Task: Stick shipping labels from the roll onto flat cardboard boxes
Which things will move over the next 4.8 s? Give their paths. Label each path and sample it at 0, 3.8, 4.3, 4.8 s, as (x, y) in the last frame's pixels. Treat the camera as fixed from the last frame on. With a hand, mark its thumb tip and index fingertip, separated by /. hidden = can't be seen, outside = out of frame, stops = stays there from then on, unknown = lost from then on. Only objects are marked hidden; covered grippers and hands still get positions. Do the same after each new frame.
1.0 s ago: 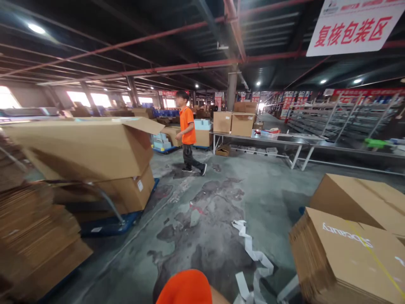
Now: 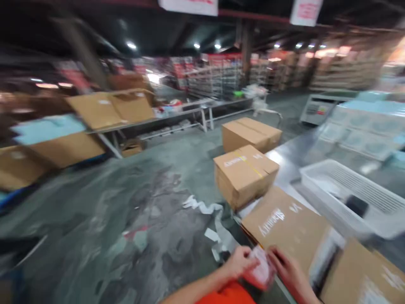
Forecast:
strip of shipping labels: (259, 268) hidden hidden outside

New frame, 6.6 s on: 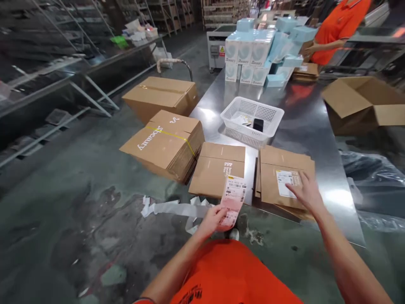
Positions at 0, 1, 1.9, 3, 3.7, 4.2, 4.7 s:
strip of shipping labels: (232, 201) (201, 221) (246, 199) (191, 213) (210, 177) (267, 176) (268, 173)
stack of labelled flat boxes: (286, 184) (286, 184) (286, 184) (286, 184) (286, 184) (296, 186) (292, 191)
flat cardboard box: (218, 171) (218, 171) (284, 180) (290, 181) (290, 181) hidden hidden
flat cardboard box: hidden hidden (219, 171) (219, 171) (240, 169) (303, 179) (299, 186)
left hand: (230, 207)/(230, 212) (196, 220)/(198, 225) (242, 200)/(241, 209) (192, 219)/(194, 226) (211, 188)/(214, 189) (269, 156)/(265, 161) (278, 155)/(273, 160)

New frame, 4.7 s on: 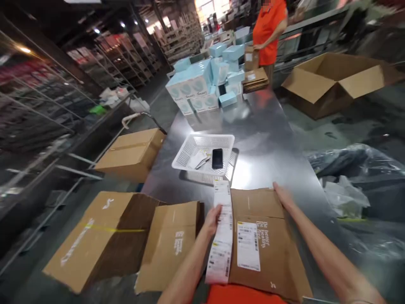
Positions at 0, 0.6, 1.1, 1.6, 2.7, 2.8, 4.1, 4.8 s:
strip of shipping labels: (221, 232) (225, 231) (228, 231) (224, 256) (149, 299) (158, 300) outside (154, 291)
stack of labelled flat boxes: (265, 243) (268, 238) (265, 226) (269, 222) stops
flat cardboard box: (265, 241) (266, 232) (263, 221) (267, 223) (267, 223) (267, 223) hidden hidden
flat cardboard box: (168, 245) (168, 245) (168, 245) (168, 245) (168, 245) (168, 245) hidden (258, 217)
left hand: (230, 202)/(231, 206) (224, 210)/(227, 211) (228, 227)/(231, 228) (222, 259)/(230, 257) (147, 303)/outside (156, 302)/(161, 298) outside (153, 282)/(153, 290)
right hand: (279, 181)/(276, 191) (289, 177)/(277, 180) (292, 220)/(288, 212) unknown

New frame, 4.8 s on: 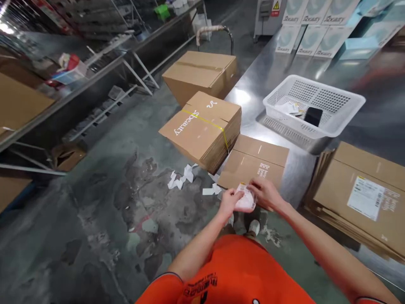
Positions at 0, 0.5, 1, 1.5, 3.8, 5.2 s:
strip of shipping labels: (245, 199) (219, 197) (236, 198) (284, 233) (271, 220) (240, 197)
flat cardboard box: (254, 167) (254, 167) (275, 175) outside hidden hidden
flat cardboard box: hidden hidden hidden hidden (255, 178) (265, 176)
left hand: (245, 192)/(240, 198) (220, 201)/(222, 201) (241, 204)/(242, 208) (282, 236)/(272, 239) (266, 223)/(264, 226) (234, 206)/(238, 203)
right hand: (249, 181)/(251, 186) (240, 170)/(245, 159) (316, 194)/(316, 188) (310, 222)/(304, 208) (293, 209)/(289, 192) (294, 195)/(302, 189)

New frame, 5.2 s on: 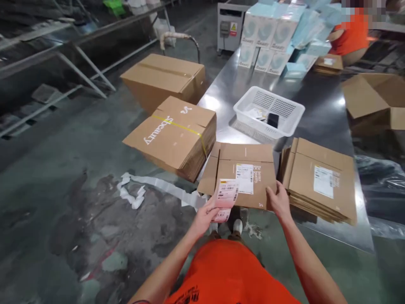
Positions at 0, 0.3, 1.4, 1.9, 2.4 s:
strip of shipping labels: (225, 199) (248, 207) (206, 218) (224, 212) (243, 207)
flat cardboard box: (245, 175) (330, 180) (261, 170) (261, 170) hidden
flat cardboard box: hidden (230, 171) (230, 171) (274, 174) (327, 177)
left hand: (221, 209)/(223, 205) (249, 212)/(248, 213) (201, 220)/(204, 222) unknown
right hand: (270, 187)/(274, 181) (349, 191)/(360, 188) (224, 169)/(229, 157) unknown

